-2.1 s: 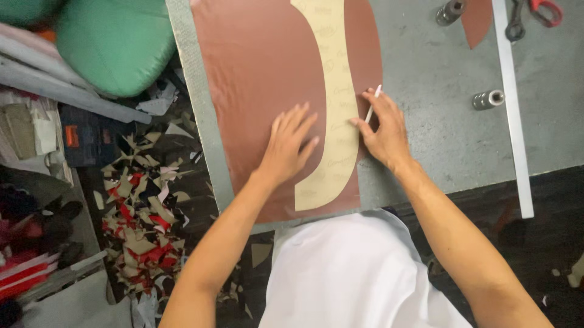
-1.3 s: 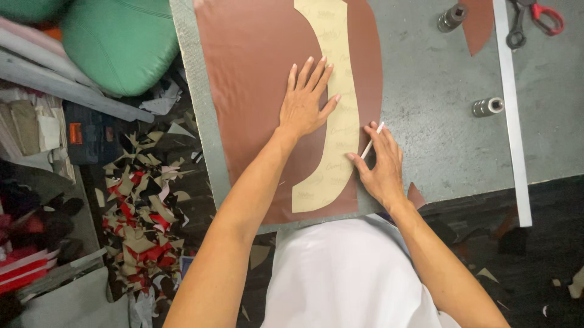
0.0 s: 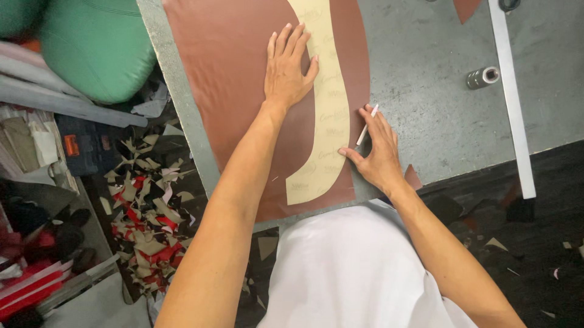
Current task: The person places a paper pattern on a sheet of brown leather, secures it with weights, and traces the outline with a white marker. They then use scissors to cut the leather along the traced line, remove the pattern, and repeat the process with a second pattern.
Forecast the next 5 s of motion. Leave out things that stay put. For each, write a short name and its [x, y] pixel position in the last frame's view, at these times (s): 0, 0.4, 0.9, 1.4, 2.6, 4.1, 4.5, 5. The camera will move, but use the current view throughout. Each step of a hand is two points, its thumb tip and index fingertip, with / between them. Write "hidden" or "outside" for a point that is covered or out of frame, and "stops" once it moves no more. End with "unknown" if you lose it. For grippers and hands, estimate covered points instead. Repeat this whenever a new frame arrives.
long curved beige paper pattern: [331, 94] [334, 92] [333, 93] [334, 92] [335, 93] [338, 79] [328, 65] [324, 66]
white marker: [368, 125] [368, 125] [364, 132] [364, 131] [370, 129] hidden hidden outside
dark metal socket: outside outside hidden hidden hidden outside [401, 26] [402, 46]
left hand: [315, 57]/[308, 33] [317, 58]/[315, 36] [317, 56]/[313, 31] [319, 57]/[318, 33] [324, 54]/[321, 27] [324, 198]/[314, 192] [339, 169]/[331, 159] [304, 162]/[299, 151]
right hand: [341, 153]/[362, 111] [340, 157]/[364, 109] [331, 175]/[366, 116] [332, 169]/[367, 115] [336, 170]/[375, 112] outside [390, 50]/[396, 21] outside

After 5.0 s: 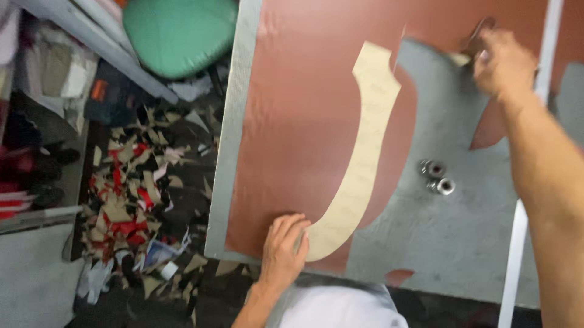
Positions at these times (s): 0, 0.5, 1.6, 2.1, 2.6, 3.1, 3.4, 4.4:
white marker: [485, 56] [460, 84] [449, 182] [442, 151] [436, 121] [430, 92] stops
dark metal socket: [432, 169] [432, 169] [426, 171] [316, 240] [312, 247] stops
shiny metal socket: [441, 186] [441, 186] [440, 186] [334, 246] [373, 99] [369, 81] stops
long-shackle padlock: [478, 38] [441, 78] [355, 170] stops
red and black scissors: [543, 130] [543, 130] [543, 130] [543, 130] [543, 130] [543, 130] [536, 133] [503, 212]
left hand: [306, 235]/[306, 223] [275, 246]/[275, 223] [275, 248]/[279, 224] [276, 247]/[279, 224] [274, 246]/[277, 221] [338, 209]/[344, 186] [354, 202]/[366, 181] [315, 207]/[322, 199]
right hand: [479, 49]/[482, 28] [414, 99]/[413, 76] [414, 182]/[429, 170] [320, 253]/[316, 224] [351, 105]/[368, 88] [429, 94]/[459, 68] [523, 146]/[557, 126] [490, 250]/[514, 225]

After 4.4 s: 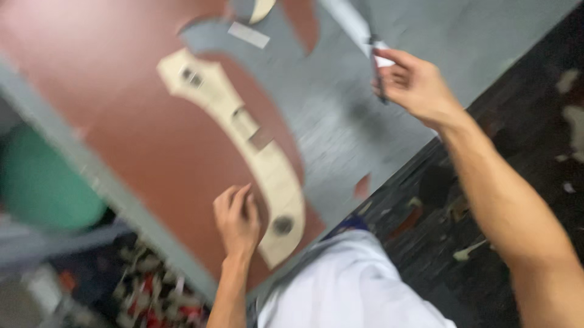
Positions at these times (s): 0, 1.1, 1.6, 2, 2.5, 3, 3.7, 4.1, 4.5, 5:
red and black scissors: [375, 55] [298, 298] [295, 300] [294, 299] [289, 296] [285, 288] [290, 314] [258, 314] [242, 303] [240, 302]
left hand: [250, 198]/[248, 188] [256, 279]/[266, 261] [256, 283]/[266, 263] [256, 285]/[265, 263] [255, 285]/[263, 258] [255, 287]/[259, 246] [266, 265]/[274, 233] [271, 253]/[294, 242] [267, 260]/[292, 246] [266, 261]/[293, 247]
right hand: [381, 92]/[378, 58] outside outside outside outside outside/[288, 322] outside outside [207, 316]/[212, 312] [203, 311]/[211, 312]

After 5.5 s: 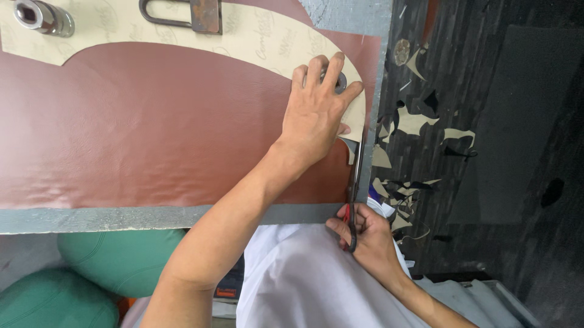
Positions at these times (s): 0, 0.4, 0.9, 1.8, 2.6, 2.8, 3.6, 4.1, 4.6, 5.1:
red and black scissors: [354, 190] [359, 178] [367, 164] [379, 135] [390, 114] [386, 104] [383, 83] [382, 80] [380, 73] [374, 60]
left hand: [341, 131]/[356, 86] [341, 129]/[357, 83] [342, 127]/[356, 84] [346, 126]/[356, 75] [350, 109]/[329, 46] [350, 109]/[326, 52] [344, 110]/[310, 51] [340, 100]/[305, 51] [332, 93]/[302, 49] [329, 95]/[301, 47]
right hand: [329, 222]/[337, 220] [335, 213]/[343, 210] [345, 202]/[354, 199] [371, 182]/[376, 174] [393, 158]/[397, 146] [395, 153]/[399, 141] [398, 133]/[395, 116] [402, 128]/[398, 114] [400, 124]/[398, 107] [394, 108]/[392, 92]

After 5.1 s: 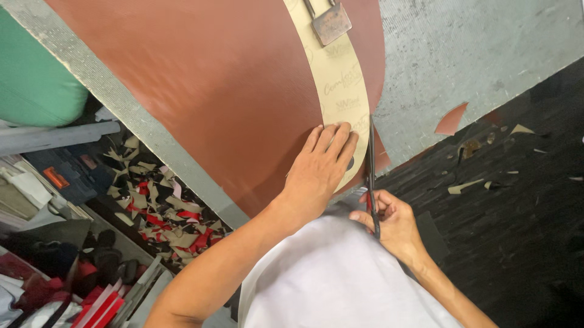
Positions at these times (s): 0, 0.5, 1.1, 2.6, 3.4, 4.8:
long-shackle padlock: [328, 17] [328, 17] [328, 17] [298, 24] [294, 32] [294, 32]
red and black scissors: [371, 177] [373, 172] [379, 160] [381, 112] [370, 77] [345, 26]
left hand: [331, 171]/[351, 130] [342, 173]/[353, 129] [358, 171]/[356, 124] [328, 75]/[316, 16] [331, 73]/outside outside
right hand: [351, 216]/[359, 204] [357, 216]/[363, 202] [363, 203]/[371, 192] [375, 160]/[384, 150] [367, 127]/[376, 118] [340, 78]/[350, 78]

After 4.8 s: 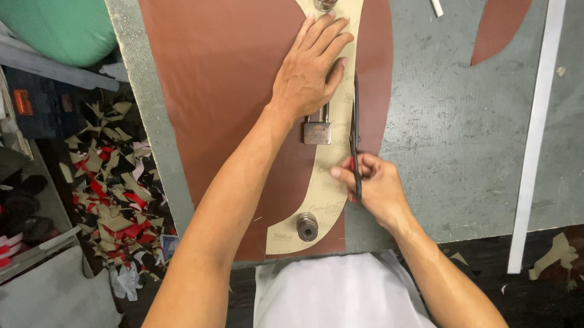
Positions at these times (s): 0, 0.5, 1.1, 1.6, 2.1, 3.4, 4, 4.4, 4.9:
red and black scissors: [355, 137] [353, 117] [353, 94] [351, 78] [352, 66] [415, 28] [411, 29] [398, 26] [383, 29]
left hand: [340, 62]/[351, 36] [333, 62]/[352, 29] [332, 62]/[350, 24] [331, 61]/[350, 21] [332, 63]/[351, 18] outside outside outside outside
right hand: [334, 172]/[342, 174] [331, 150]/[339, 156] [328, 125]/[338, 132] [325, 110]/[334, 119] [326, 95]/[335, 105] [425, 73]/[431, 61] [412, 80]/[420, 64] [403, 74]/[411, 67] [377, 72]/[386, 71]

